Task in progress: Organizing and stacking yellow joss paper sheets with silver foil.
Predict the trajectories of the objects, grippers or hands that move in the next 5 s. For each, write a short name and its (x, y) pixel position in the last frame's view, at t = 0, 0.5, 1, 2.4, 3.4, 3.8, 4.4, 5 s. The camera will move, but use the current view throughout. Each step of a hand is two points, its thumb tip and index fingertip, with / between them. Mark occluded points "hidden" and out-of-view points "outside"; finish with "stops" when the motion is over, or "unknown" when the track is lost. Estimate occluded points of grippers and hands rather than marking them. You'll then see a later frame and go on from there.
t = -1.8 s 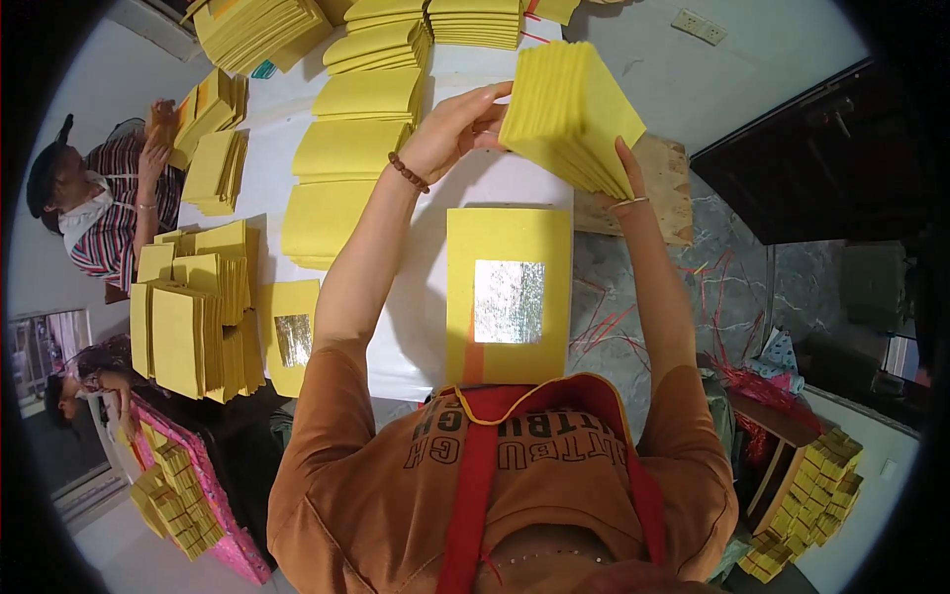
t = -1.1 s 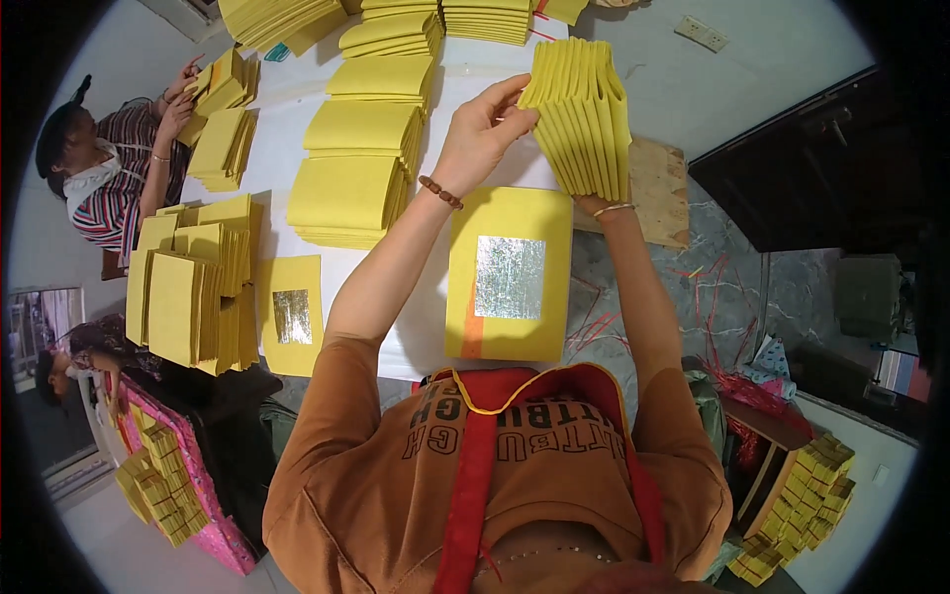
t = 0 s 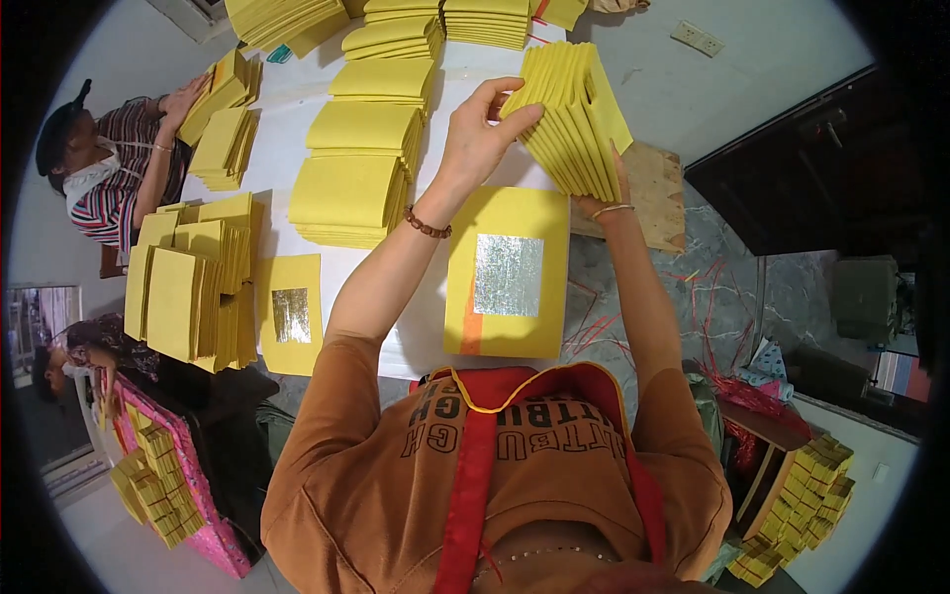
stack of folded yellow joss paper: (572, 119) (573, 117) (543, 101) (478, 39) (475, 66) stops
left hand: (539, 110)/(520, 90) (546, 113)/(518, 89) (498, 111)/(484, 103) (494, 165)/(499, 154) (434, 251)/(444, 233) (443, 262)/(459, 243) (477, 357)/(487, 324) (475, 324)/(477, 321)
right hand: (611, 140)/(572, 132) (609, 138)/(575, 131) (578, 124)/(563, 126) (509, 49)/(504, 55) (614, 213)/(585, 200) (579, 265)/(565, 240) (549, 327)/(542, 310) (568, 330)/(547, 309)

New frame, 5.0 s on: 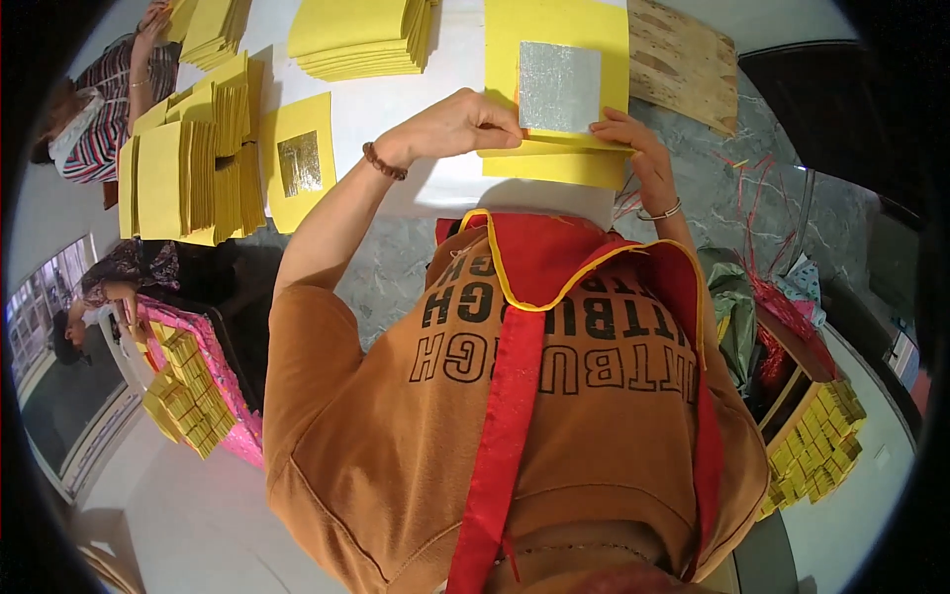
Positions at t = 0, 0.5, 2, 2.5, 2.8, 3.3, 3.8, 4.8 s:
yellow joss paper sheet with silver foil: (557, 86) (555, 84) (557, 72) (557, 70) (554, 77) (555, 84) (558, 71) outside
left hand: (517, 142)/(518, 141) (514, 138)/(519, 137) (503, 73)/(485, 89) (527, 73)/(506, 30) (563, 157)/(576, 99) (550, 136)/(565, 88) (546, 103)/(574, 71) outside
right hand: (631, 155)/(603, 133) (604, 149)/(599, 127) (608, 103)/(618, 78) (607, 104)/(615, 82) (597, 109)/(613, 82) (603, 122)/(612, 97) (633, 111)/(632, 84) (629, 114)/(615, 101)

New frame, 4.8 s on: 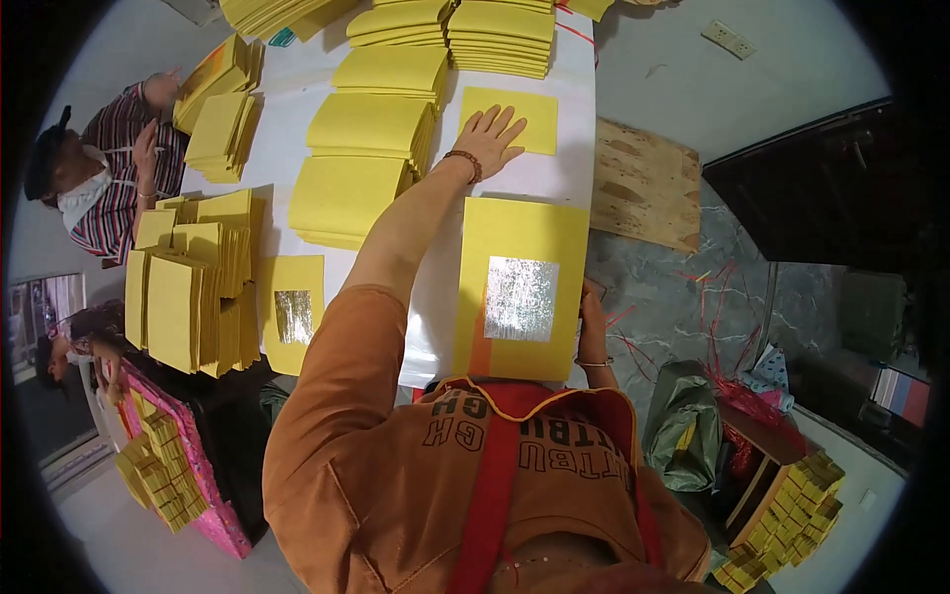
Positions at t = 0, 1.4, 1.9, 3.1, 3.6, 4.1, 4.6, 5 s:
yellow joss paper sheet with silver foil: (509, 120) hidden hidden (514, 154) stops
yellow joss paper sheet with silver foil: (520, 291) (523, 274) (525, 260) (525, 260) (523, 263) (521, 265) (520, 262) (522, 102)
left hand: (522, 150)/(521, 119) (483, 356)/(488, 346) (472, 317)/(471, 313) (478, 270)/(460, 275) (521, 349)/(538, 297) (514, 333)/(531, 292) (508, 302)/(538, 273) (504, 118)/(529, 97)
right hand: (586, 294)/(575, 277) (564, 301)/(555, 292) (562, 318)/(557, 299) (565, 294)/(577, 266) (565, 293)/(577, 268) (552, 311)/(563, 283) (579, 310)/(578, 288) (576, 309)/(582, 281)

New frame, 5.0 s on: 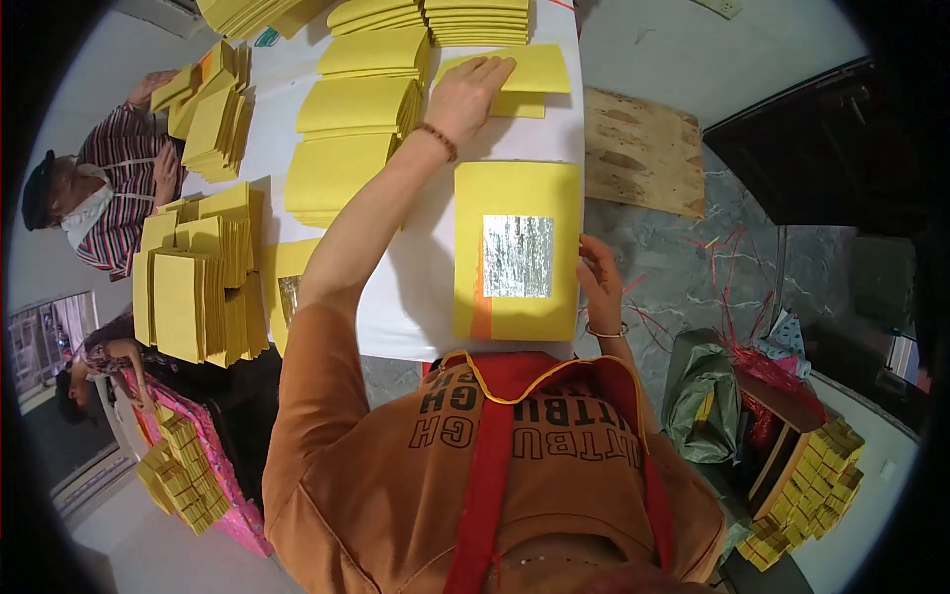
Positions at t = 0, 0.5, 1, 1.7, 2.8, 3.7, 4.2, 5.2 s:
yellow joss paper sheet with silver foil: (508, 70) (497, 86) (491, 89) hidden hidden hidden (486, 143) (486, 143)
left hand: (488, 83)/(510, 60) (497, 121)/(509, 91) (508, 113)/(514, 87) (488, 333)/(500, 300) (489, 292)/(487, 294) (487, 296)/(486, 296) (457, 285)/(493, 272) (474, 265)/(463, 251)
right hand: (578, 267)/(581, 239) (573, 267)/(577, 242) (567, 277)/(569, 254) (561, 264)/(559, 250) (585, 263)/(569, 250) (563, 294)/(552, 260) (565, 284)/(555, 266) (562, 273)/(580, 237)

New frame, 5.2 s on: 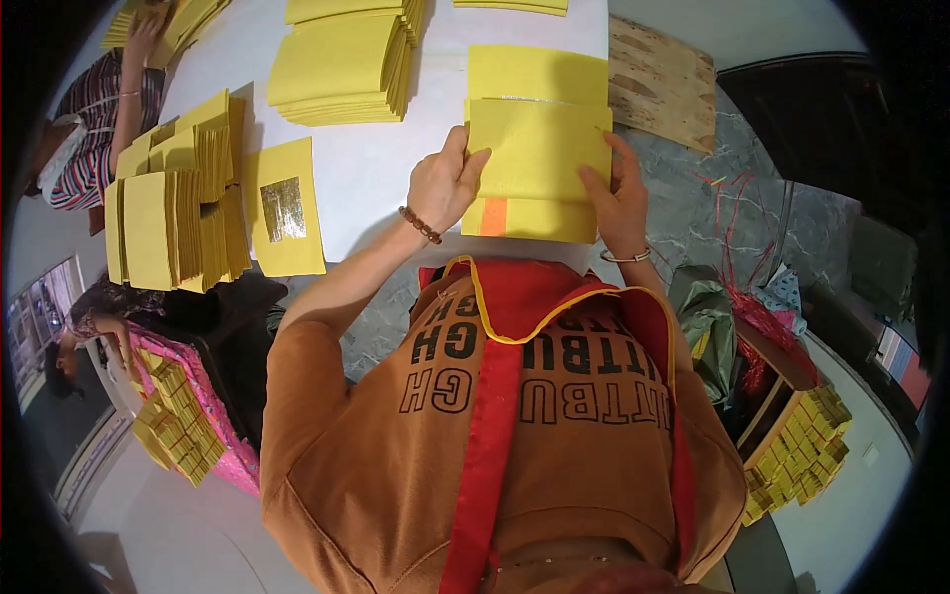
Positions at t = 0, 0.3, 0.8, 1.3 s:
left hand: (484, 156)/(472, 141) (485, 152)/(469, 132) (538, 223)/(560, 170) (536, 211)/(559, 167)
right hand: (584, 171)/(604, 135) (582, 168)/(591, 142) (580, 165)/(591, 140) (576, 196)/(587, 167)

